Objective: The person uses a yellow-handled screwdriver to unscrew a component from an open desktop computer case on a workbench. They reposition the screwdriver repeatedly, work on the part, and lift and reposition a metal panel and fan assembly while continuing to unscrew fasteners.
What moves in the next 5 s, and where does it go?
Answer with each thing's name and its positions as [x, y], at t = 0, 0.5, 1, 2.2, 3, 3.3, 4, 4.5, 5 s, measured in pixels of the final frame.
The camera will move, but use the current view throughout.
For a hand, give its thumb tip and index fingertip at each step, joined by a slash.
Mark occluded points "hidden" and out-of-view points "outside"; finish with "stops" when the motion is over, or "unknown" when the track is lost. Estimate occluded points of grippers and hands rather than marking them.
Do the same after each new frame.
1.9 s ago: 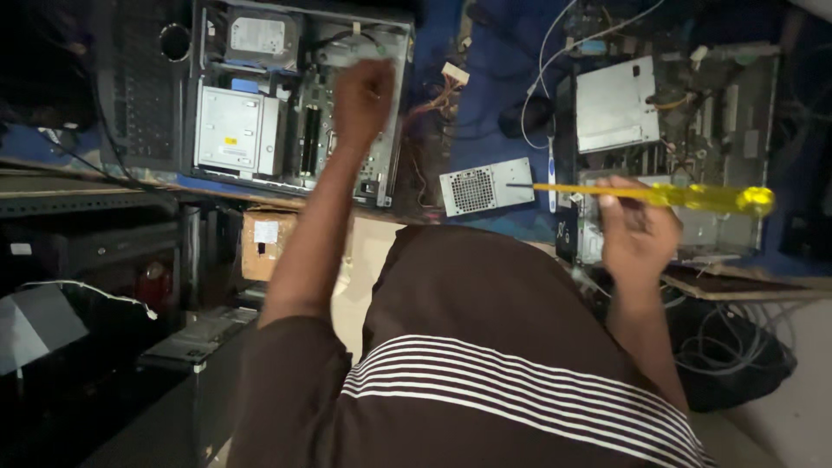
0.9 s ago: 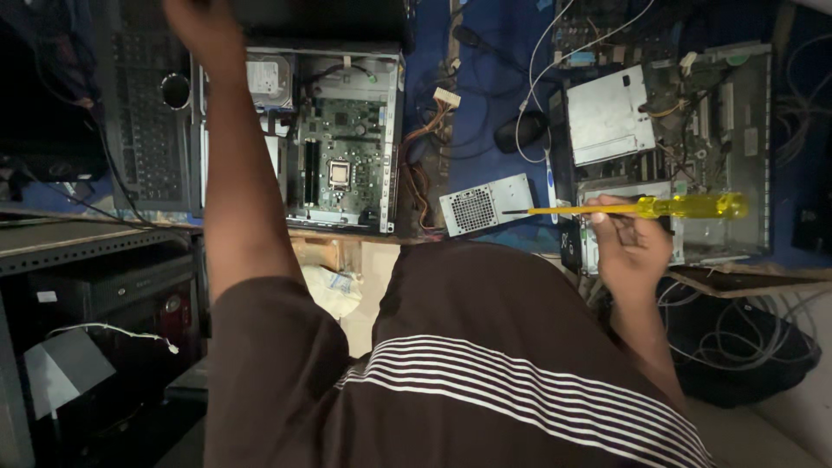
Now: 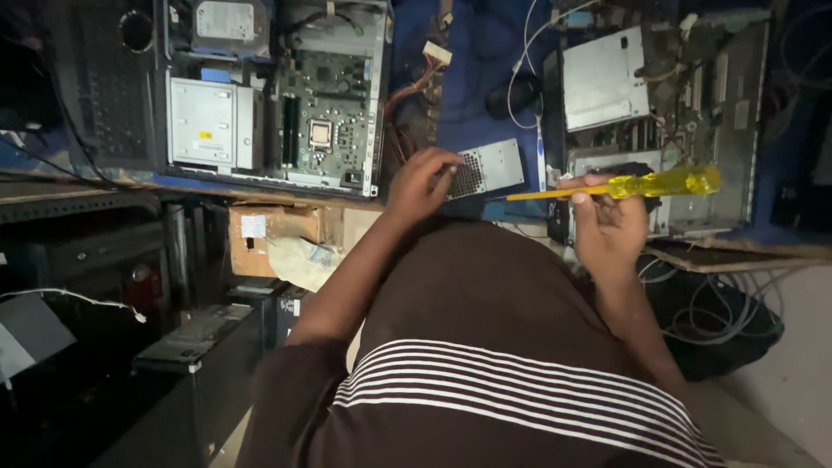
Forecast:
yellow-handled screwdriver: [607, 189] [604, 212] [620, 231] [621, 261] [595, 213] [578, 202] [544, 229] [549, 229] [511, 203]
perforated metal fan grille: [464, 173] [461, 171] [461, 171] [542, 96] stops
left hand: [453, 173]/[459, 162] [450, 200]/[443, 147] [457, 194]/[448, 145] [469, 139]/[463, 117] [498, 362]/[517, 334] outside unknown
right hand: [580, 196]/[590, 180] [579, 218]/[588, 204] [597, 235]/[609, 223] [598, 261]/[610, 250] [574, 218]/[582, 206] [555, 211]/[565, 197] [521, 233]/[530, 221] [534, 233]/[548, 220] [496, 205]/[497, 195]

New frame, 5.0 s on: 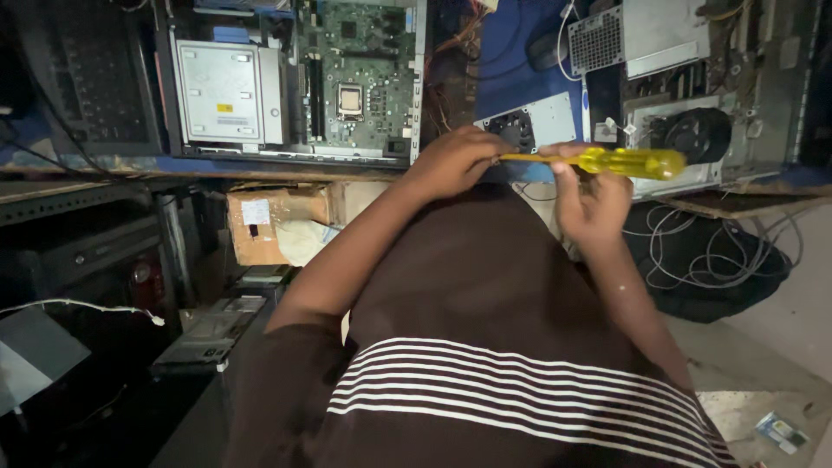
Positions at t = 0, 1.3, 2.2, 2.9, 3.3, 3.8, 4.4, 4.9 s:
yellow-handled screwdriver: [577, 160] [555, 198] [550, 197] [546, 195] [540, 203] [536, 184] [537, 155] [514, 155]
left hand: [493, 163]/[511, 148] [475, 158]/[485, 144] [467, 135]/[471, 127] [468, 137]/[473, 128] [469, 137]/[473, 128] [479, 148]/[496, 136] [505, 150]/[517, 136] [514, 150]/[516, 138]
right hand: [559, 164]/[562, 153] [545, 195]/[542, 189] [540, 192]/[538, 186] [536, 196]/[531, 188] [536, 203]/[529, 196] [534, 192]/[523, 179] [585, 148]/[576, 141] [564, 137]/[566, 158]

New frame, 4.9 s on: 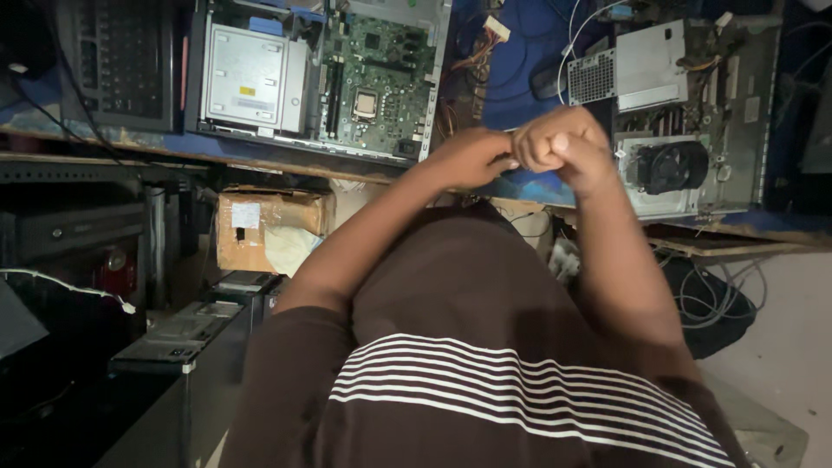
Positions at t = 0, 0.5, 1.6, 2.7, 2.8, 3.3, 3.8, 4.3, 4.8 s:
yellow-handled screwdriver: [523, 156] [551, 132] hidden hidden hidden hidden hidden [530, 157] [508, 154]
silver power supply with fan: [534, 146] [540, 152] hidden [521, 135] [523, 130] [530, 116] [520, 108] [519, 128] [526, 129]
left hand: [514, 167]/[516, 156] [526, 152]/[535, 142] [516, 165]/[525, 153] [515, 166]/[531, 157] [526, 163]/[537, 155] [539, 158]/[544, 150] [535, 154]/[544, 143] [499, 199]/[474, 139] [498, 193]/[481, 142]
right hand: [571, 137]/[568, 165] [605, 100]/[577, 119] [557, 171]/[576, 167] [584, 140]/[568, 153] [594, 130]/[571, 152] [588, 122]/[603, 150] [583, 107]/[582, 137] [558, 146]/[563, 144] [542, 157]/[536, 160]

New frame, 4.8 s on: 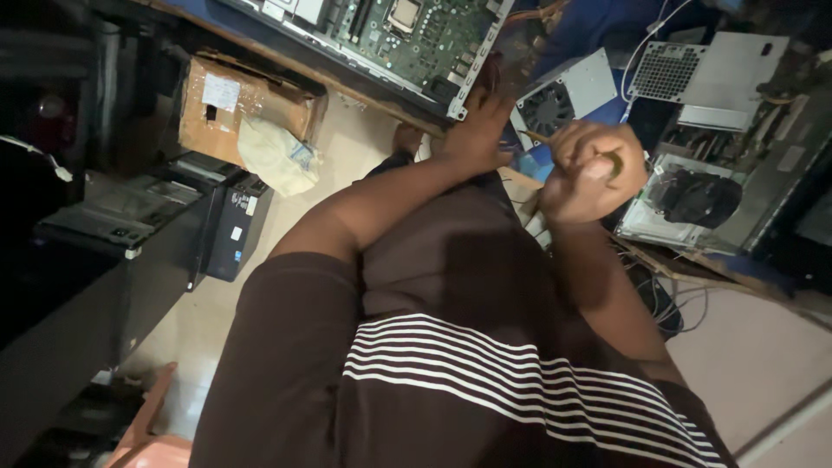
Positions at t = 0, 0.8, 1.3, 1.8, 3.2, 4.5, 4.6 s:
yellow-handled screwdriver: [559, 144] [600, 155] [621, 162] [619, 167] [651, 147] [618, 162] [616, 169]
left hand: [508, 158]/[512, 97] [507, 155]/[513, 97] [506, 155]/[513, 96] [506, 154]/[513, 95] [516, 156]/[520, 91] [556, 147]/[560, 144] [556, 149]/[561, 147]
right hand: [599, 166]/[583, 159] [686, 199]/[669, 198] [760, 197]/[685, 186] [755, 197]/[693, 213] [674, 159]/[766, 179] [623, 177]/[663, 150] [615, 190]/[658, 180]

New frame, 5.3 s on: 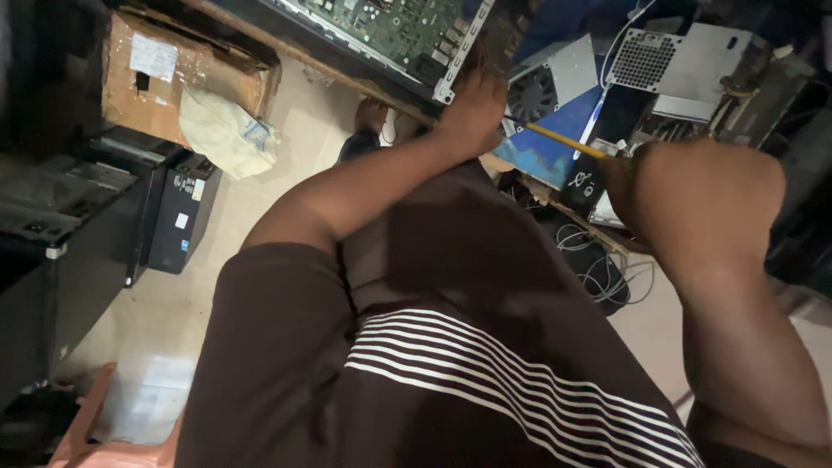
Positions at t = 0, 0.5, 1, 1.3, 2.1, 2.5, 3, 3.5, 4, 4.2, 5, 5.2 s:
yellow-handled screwdriver: [598, 155] [598, 154] [593, 154] [604, 148] [601, 118] [562, 149] [601, 133] [588, 129] [567, 131] [573, 134] [587, 131] [575, 129]
silver power supply with fan: [547, 85] [549, 86] [549, 86] [551, 79] [565, 63] [554, 76] [564, 72] [563, 72] [557, 75] [548, 77] [532, 72] [531, 72]
left hand: [489, 131]/[499, 81] [495, 139]/[503, 80] [496, 138]/[503, 80] [514, 138]/[519, 78] [571, 125]/[576, 107] [548, 144]/[559, 134] [556, 138]/[562, 115] [543, 135]/[555, 115] [535, 137]/[545, 112] [510, 121]/[534, 114] [479, 108]/[483, 97] [480, 109]/[483, 99]
right hand: [615, 164]/[667, 188] [610, 167]/[663, 194] [634, 167]/[646, 171] [595, 182]/[643, 185] [660, 105]/[632, 114] [639, 163]/[602, 183] [643, 150]/[639, 112] [600, 137]/[614, 106] [556, 130]/[582, 112] [566, 135]/[589, 107] [556, 131]/[574, 114] [549, 126]/[568, 116]

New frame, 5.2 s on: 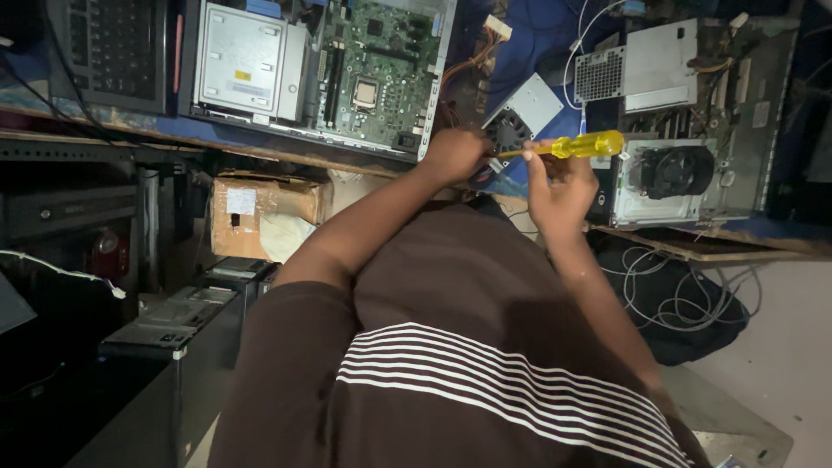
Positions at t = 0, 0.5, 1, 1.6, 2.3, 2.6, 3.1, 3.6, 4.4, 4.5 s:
yellow-handled screwdriver: [556, 148] [568, 146] [593, 158] [598, 173] [593, 182] [592, 184] [579, 192] [573, 199] [564, 194] [564, 194]
left hand: [485, 163]/[486, 154] [482, 158]/[485, 151] [483, 161]/[478, 153] [479, 164]/[478, 158] [479, 169]/[476, 159] [477, 176]/[476, 161] [475, 160]/[475, 154] [480, 163]/[473, 151] [471, 164]/[471, 160] [470, 166]/[470, 162]
right hand: [532, 153]/[545, 140] [545, 154]/[548, 138] [566, 165]/[573, 149] [571, 179]/[579, 165] [569, 190]/[575, 174] [568, 192]/[575, 176] [555, 200]/[561, 185] [551, 207]/[557, 192] [544, 202]/[549, 187] [544, 202]/[549, 187]

